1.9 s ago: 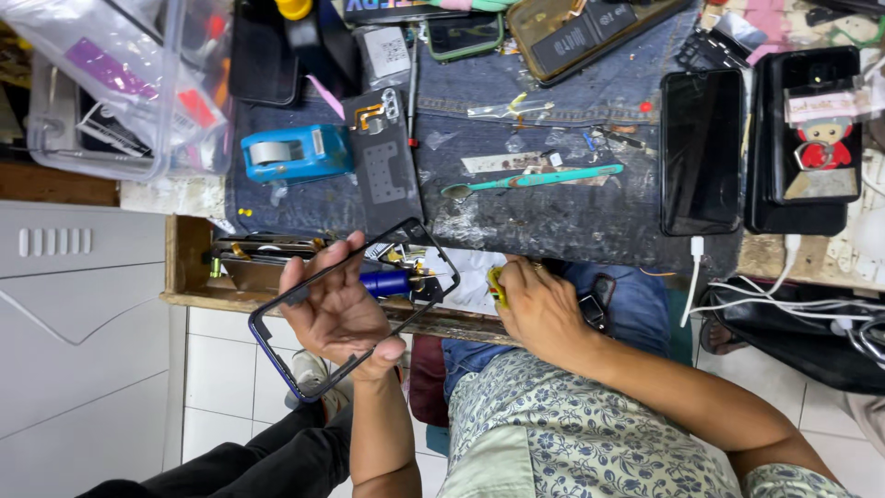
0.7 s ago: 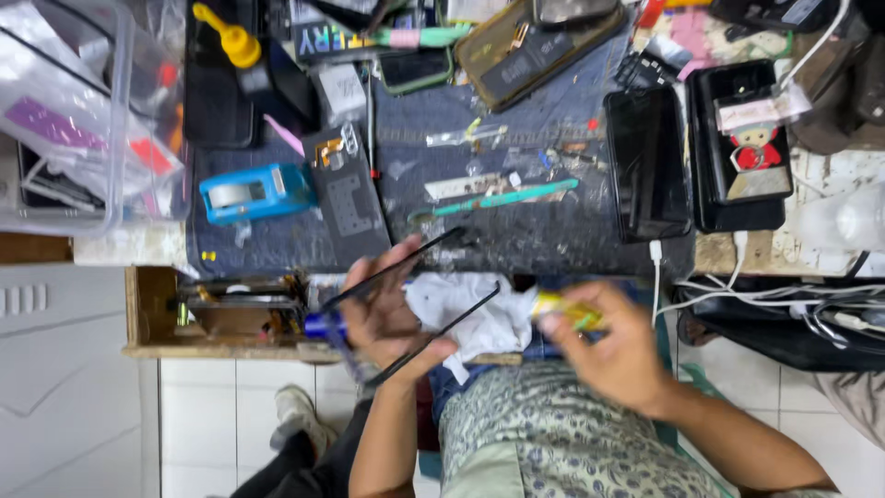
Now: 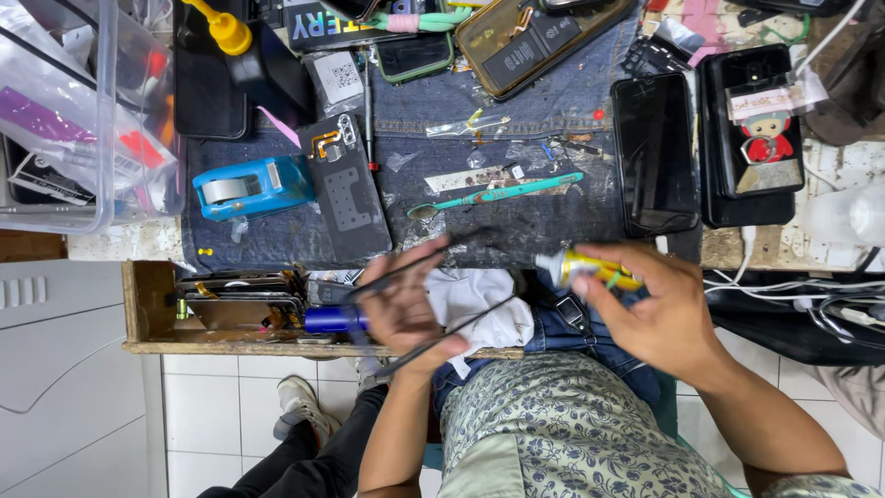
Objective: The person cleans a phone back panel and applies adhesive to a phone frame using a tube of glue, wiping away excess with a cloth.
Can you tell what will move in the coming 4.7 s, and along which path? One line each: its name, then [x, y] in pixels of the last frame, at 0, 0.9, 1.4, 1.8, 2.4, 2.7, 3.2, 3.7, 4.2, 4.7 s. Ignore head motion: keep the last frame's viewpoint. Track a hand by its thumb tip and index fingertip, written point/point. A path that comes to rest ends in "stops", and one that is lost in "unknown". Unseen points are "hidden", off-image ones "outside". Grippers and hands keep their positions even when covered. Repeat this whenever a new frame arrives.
black phone frame: [431, 302] [365, 336] [412, 304] [477, 287] [478, 287] [478, 287] [477, 287] [479, 286] [445, 315] [406, 327]
yellow glue tube: [588, 270] [522, 292] [553, 317] [592, 245] [575, 234] [579, 237] [586, 251] [594, 272] [620, 248] [598, 263]
white cloth: [478, 310] [489, 286] [481, 298] stops
left hand: [467, 351]/[380, 260] [395, 392]/[295, 299] [455, 359]/[361, 263] [516, 337]/[441, 244] [517, 337]/[443, 247] [518, 334]/[443, 247] [518, 336]/[444, 247] [519, 336]/[448, 250] [507, 338]/[414, 310] [469, 352]/[360, 335]
right hand: [579, 285]/[579, 253] [531, 307]/[512, 269] [546, 332]/[536, 294] [592, 253]/[590, 225] [576, 241]/[571, 217] [589, 244]/[576, 226] [599, 257]/[584, 239] [617, 286]/[595, 265] [607, 253]/[623, 227] [599, 274]/[598, 249]

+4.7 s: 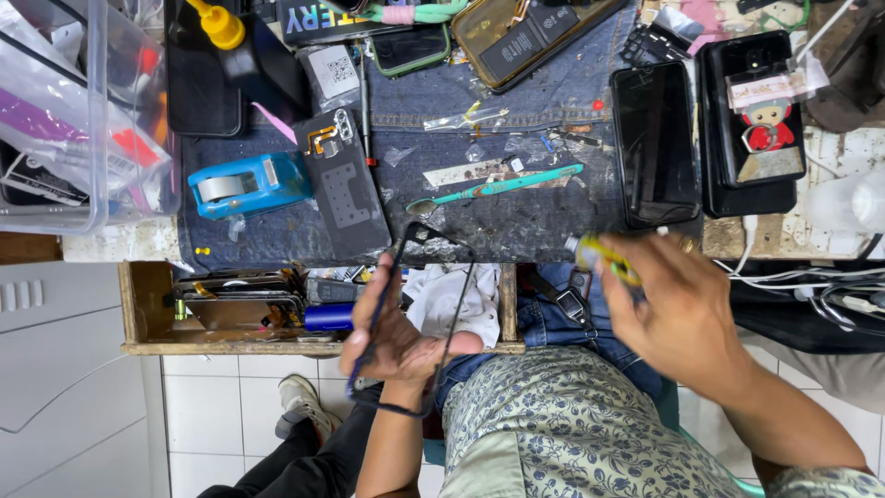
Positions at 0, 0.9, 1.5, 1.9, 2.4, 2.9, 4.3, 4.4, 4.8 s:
black phone frame: [411, 320] [394, 324] [485, 296] [487, 295] [488, 296] [494, 300] [398, 260] [428, 254] [443, 197]
yellow glue tube: [603, 257] [515, 327] [614, 262] [594, 258] [594, 260] [601, 270] [600, 319] stops
white cloth: [452, 303] [511, 278] [485, 299] stops
left hand: [473, 346]/[365, 328] [463, 365]/[333, 328] [531, 340]/[446, 284] [536, 324]/[445, 281] [538, 328]/[451, 288] [541, 339]/[463, 300] [352, 307]/[357, 183] [325, 237]/[431, 159] [437, 203]/[447, 144]
right hand: [604, 269]/[603, 243] [515, 336]/[511, 318] [614, 272]/[618, 239] [587, 267]/[592, 240] [592, 265]/[593, 246] [605, 279]/[597, 257] [604, 324]/[592, 303] [594, 323]/[582, 305] [604, 327]/[585, 304]

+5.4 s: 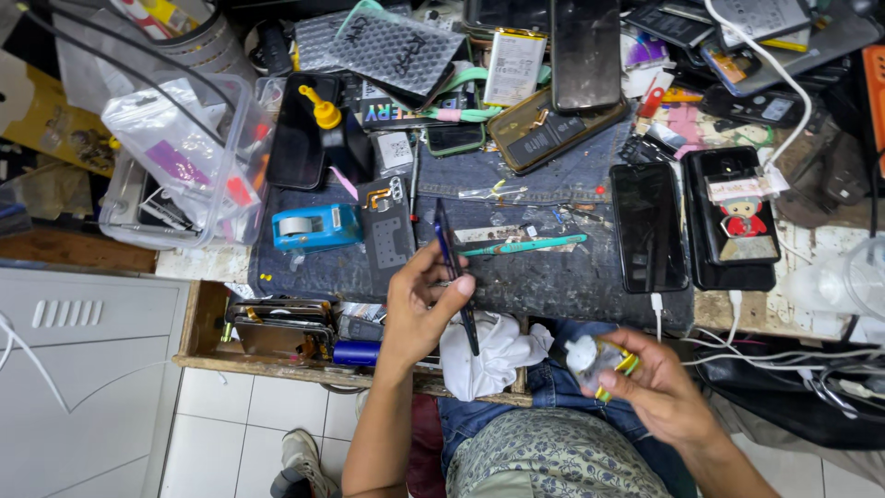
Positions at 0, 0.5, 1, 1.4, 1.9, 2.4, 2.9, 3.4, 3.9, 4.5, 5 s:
black phone frame: [455, 277] [469, 213] [470, 216] [466, 221] [401, 207] [456, 221] stops
yellow glue tube: [600, 365] [597, 364] [596, 353] [557, 366] [581, 372] [577, 365] [359, 382] [421, 368] [489, 348] [500, 374] [548, 357]
white cloth: [489, 354] [489, 354] [489, 354] [489, 354] [489, 354] [489, 354] [467, 349] [434, 342] stops
left hand: [472, 282]/[456, 237] [503, 230]/[429, 184] [503, 236]/[433, 204] [528, 278]/[451, 228] [378, 263]/[401, 251] [415, 314]/[487, 311] [328, 404]/[360, 346] [446, 372]/[424, 340] [518, 350]/[494, 322] [496, 375]/[490, 326] [493, 358]/[469, 322]
right hand: [603, 377]/[590, 347] [602, 377]/[588, 348] [602, 367]/[585, 332] [568, 383]/[547, 350] [591, 382]/[567, 354] [589, 376]/[568, 344] [498, 394]/[486, 352] [493, 375]/[487, 372] [515, 378]/[508, 334] [508, 412]/[506, 341] [536, 374]/[549, 347]

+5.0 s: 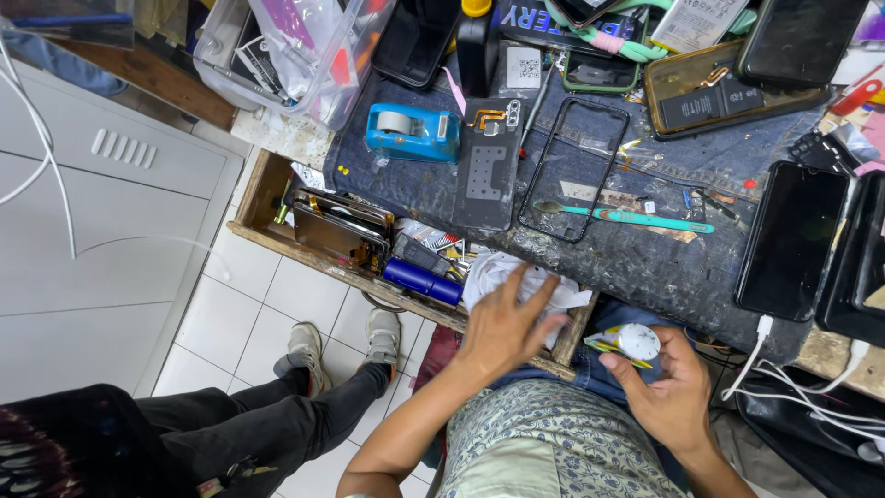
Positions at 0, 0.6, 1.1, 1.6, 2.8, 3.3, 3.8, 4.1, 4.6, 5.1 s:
yellow glue tube: [625, 346] [641, 351] [617, 352] [625, 346] [631, 348] [629, 346] [635, 346] [638, 348] [617, 346] [511, 303]
white cloth: [514, 290] [429, 261] [511, 293] [501, 295] stops
plastic bags with purple label: [293, 25] [293, 25] [293, 25] [293, 25] [293, 25] [295, 6] outside outside [296, 3] [305, 1]
black and white 7000 glue tube: [263, 66] [263, 66] [263, 66] [263, 66] [219, 2] hidden hidden hidden hidden hidden
left hand: [569, 328]/[554, 283] [407, 279]/[386, 296] [529, 325]/[537, 303] [311, 97]/[309, 107] [186, 15]/outside [309, 36]/[279, 30] outside [307, 32]/[298, 19] [291, 65]/[274, 39] outside
right hand: [605, 358]/[630, 336] [621, 368]/[643, 343] [606, 370]/[624, 344] [614, 367]/[626, 339] [620, 369]/[633, 340] [620, 368]/[634, 336] [626, 369]/[639, 337] [628, 370]/[640, 337] [604, 370]/[617, 339] [537, 340]/[547, 289]

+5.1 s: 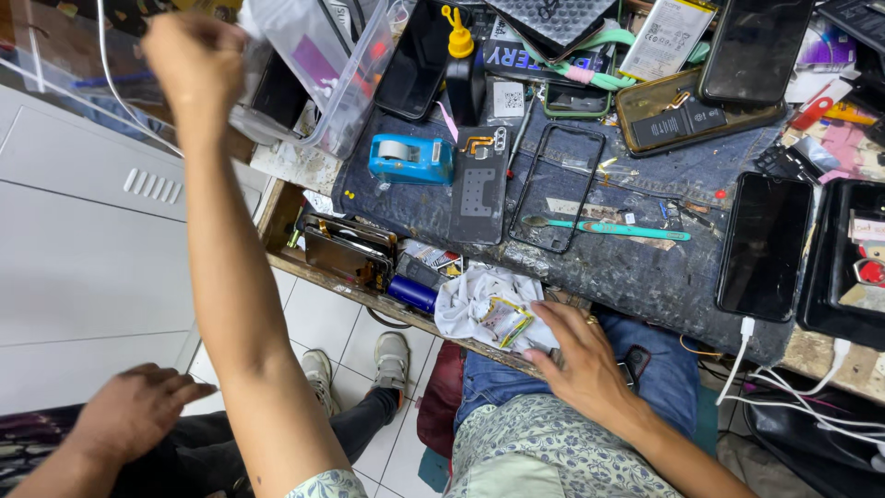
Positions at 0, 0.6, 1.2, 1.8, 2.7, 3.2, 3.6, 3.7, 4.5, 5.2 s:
white glue tube with red band: hidden [547, 236] [632, 351] [622, 361] [613, 403] [643, 368] [655, 367] [658, 363] [672, 370] [655, 380]
small white glue cap: hidden hidden [579, 348] [573, 327] [603, 342] [611, 343] [619, 348] [618, 340] [631, 347] hidden
left hand: [225, 34]/[221, 33] [437, 257]/[446, 251] [610, 364]/[611, 333] [590, 352]/[595, 321] [602, 378]/[618, 338] [627, 375]/[630, 340] [629, 351]/[620, 343] [634, 347]/[619, 340] [639, 361]/[636, 344] [627, 359]/[609, 356]
right hand: [529, 353]/[536, 304] [647, 325]/[588, 290] [646, 354]/[640, 343] [628, 413]/[621, 347] [629, 450]/[618, 402] [630, 400]/[659, 367] [647, 390]/[652, 346] [650, 386]/[654, 344] [659, 394]/[668, 351] [649, 401]/[662, 359]

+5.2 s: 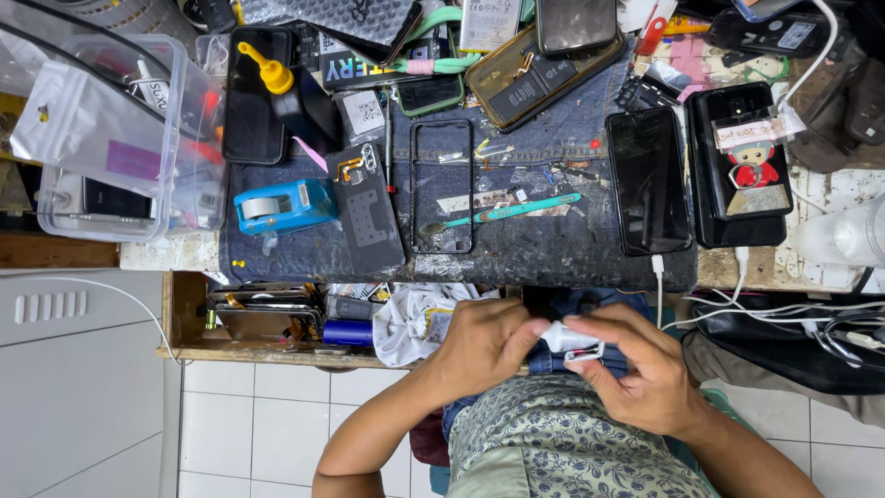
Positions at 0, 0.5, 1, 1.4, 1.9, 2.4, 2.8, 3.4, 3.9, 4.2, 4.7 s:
white glue tube with red band: [573, 340] [574, 335] [566, 363] [628, 324] [628, 310] [621, 299] [634, 311] [606, 342] [603, 336] [605, 336] [623, 286]
small white glue cap: hidden hidden hidden [439, 302] [497, 296] [484, 294] [486, 244] hidden hidden hidden hidden
left hand: [542, 330]/[528, 331] [541, 311]/[510, 344] [505, 337]/[485, 364] [452, 304]/[445, 302] [516, 309]/[506, 286] [505, 306]/[492, 285] [502, 253]/[488, 233] [527, 169]/[535, 159] [538, 173]/[553, 166] [546, 167]/[562, 160] [528, 205]/[516, 199]
right hand: [574, 362]/[571, 319] [586, 349]/[578, 321] [593, 360]/[590, 334] [636, 343]/[635, 296] [631, 329]/[634, 289] [618, 317]/[626, 278] [615, 331]/[638, 302] [594, 359]/[610, 321] [591, 359]/[609, 314] [594, 361]/[611, 314] [624, 315]/[628, 267]

